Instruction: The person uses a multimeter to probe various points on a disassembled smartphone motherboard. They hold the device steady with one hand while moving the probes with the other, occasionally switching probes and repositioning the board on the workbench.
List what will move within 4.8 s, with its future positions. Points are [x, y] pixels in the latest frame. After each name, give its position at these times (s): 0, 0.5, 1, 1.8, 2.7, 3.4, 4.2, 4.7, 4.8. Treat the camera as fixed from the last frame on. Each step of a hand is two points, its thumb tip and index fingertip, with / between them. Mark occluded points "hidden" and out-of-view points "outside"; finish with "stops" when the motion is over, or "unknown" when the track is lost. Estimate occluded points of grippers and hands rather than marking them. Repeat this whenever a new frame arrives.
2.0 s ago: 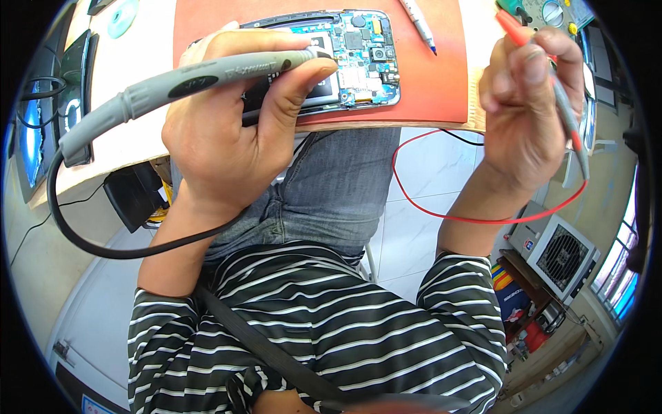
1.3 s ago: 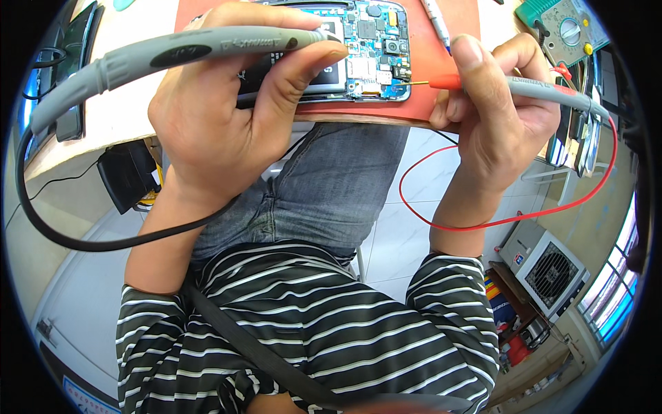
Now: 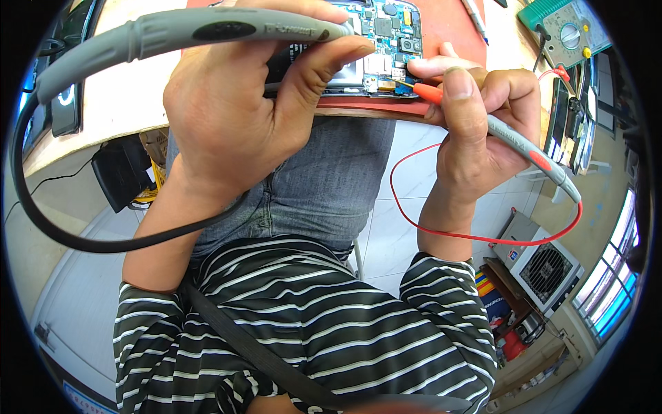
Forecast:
grey multimeter probe with black lead: [197, 29] [191, 31] [190, 29] [190, 28] [191, 32] [219, 46] [201, 42] [196, 37] [197, 37]
grey and red multimeter probe: [499, 129] [497, 129] [497, 129] [499, 128] [495, 126] [475, 127] [502, 128] stops
disassembled smartphone: [331, 50] [330, 49] [329, 49] [330, 48] [329, 47] [347, 38] [326, 43] stops
left hand: [339, 55]/[330, 17] [337, 52]/[328, 13] [333, 50]/[324, 12] [336, 52]/[326, 15] [330, 52]/[319, 22] [316, 46]/[307, 28] [337, 50]/[324, 15] stops
right hand: [457, 70]/[481, 96] [451, 70]/[475, 95] [449, 68]/[473, 94] [452, 69]/[476, 96] [440, 69]/[467, 96] [408, 69]/[439, 94] [442, 68]/[473, 96] stops

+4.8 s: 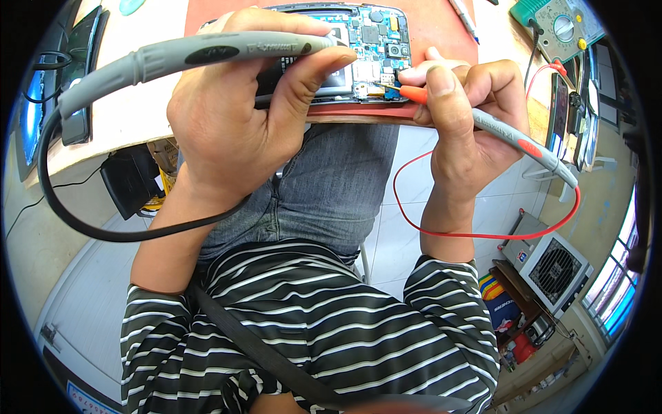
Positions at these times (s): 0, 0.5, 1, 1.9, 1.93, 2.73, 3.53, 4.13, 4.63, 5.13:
grey multimeter probe with black lead: [199, 53] [197, 50] [197, 49] [197, 48] [197, 48] [197, 47] [198, 46] [200, 65] [205, 106] [200, 84]
grey and red multimeter probe: [492, 125] [492, 124] [494, 124] [494, 125] [494, 125] [496, 125] [497, 124] [514, 111] [541, 133] [434, 142]
left hand: [327, 62]/[316, 27] [327, 64]/[314, 25] [328, 63]/[315, 24] [325, 59]/[314, 24] [325, 59]/[314, 24] [326, 60]/[314, 23] [327, 59]/[316, 25] [330, 61]/[317, 29] [337, 79]/[321, 38] [330, 71]/[325, 42]
right hand: [432, 71]/[461, 97] [438, 73]/[463, 97] [445, 69]/[466, 95] [448, 70]/[469, 98] [448, 70]/[469, 98] [448, 69]/[471, 98] [451, 68]/[471, 97] [471, 67]/[488, 92] [535, 177]/[510, 105] [385, 109]/[401, 95]

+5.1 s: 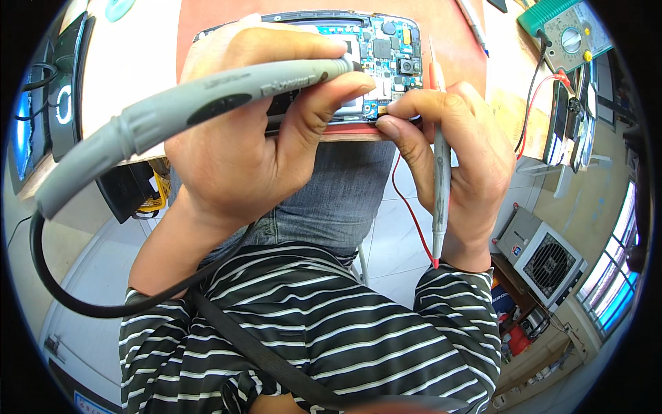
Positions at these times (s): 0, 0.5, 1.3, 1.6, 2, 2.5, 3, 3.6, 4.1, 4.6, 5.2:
grey multimeter probe with black lead: [197, 103] [192, 91] [197, 91] [196, 89] [195, 83] [196, 91] [189, 97] [186, 94] stops
grey and red multimeter probe: [441, 160] [435, 159] [436, 173] [432, 177] [515, 190] [529, 121] [513, 131] stops
left hand: [338, 89]/[334, 56] [335, 87]/[330, 50] [353, 79]/[340, 42] [335, 85]/[325, 47] [335, 84]/[323, 45] [328, 82]/[318, 49] [332, 87]/[320, 51] [319, 83]/[309, 51] [337, 68]/[324, 35] [329, 81]/[319, 41] [323, 85]/[316, 49]
right hand: [391, 123]/[409, 111] [391, 121]/[409, 109] [388, 145]/[404, 123] [392, 152]/[400, 124] [488, 149]/[495, 93] [516, 78]/[508, 104] [460, 76]/[495, 107] stops

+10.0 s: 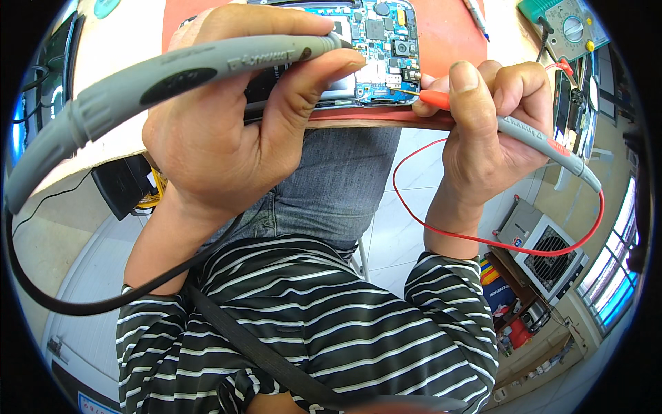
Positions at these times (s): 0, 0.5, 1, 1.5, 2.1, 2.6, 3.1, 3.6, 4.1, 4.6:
left hand: [311, 69]/[303, 34] [311, 68]/[303, 33] [317, 69]/[311, 33] [313, 58]/[305, 23] [313, 63]/[305, 28] [324, 63]/[318, 26] [323, 65]/[315, 29] [312, 63]/[306, 31] unknown

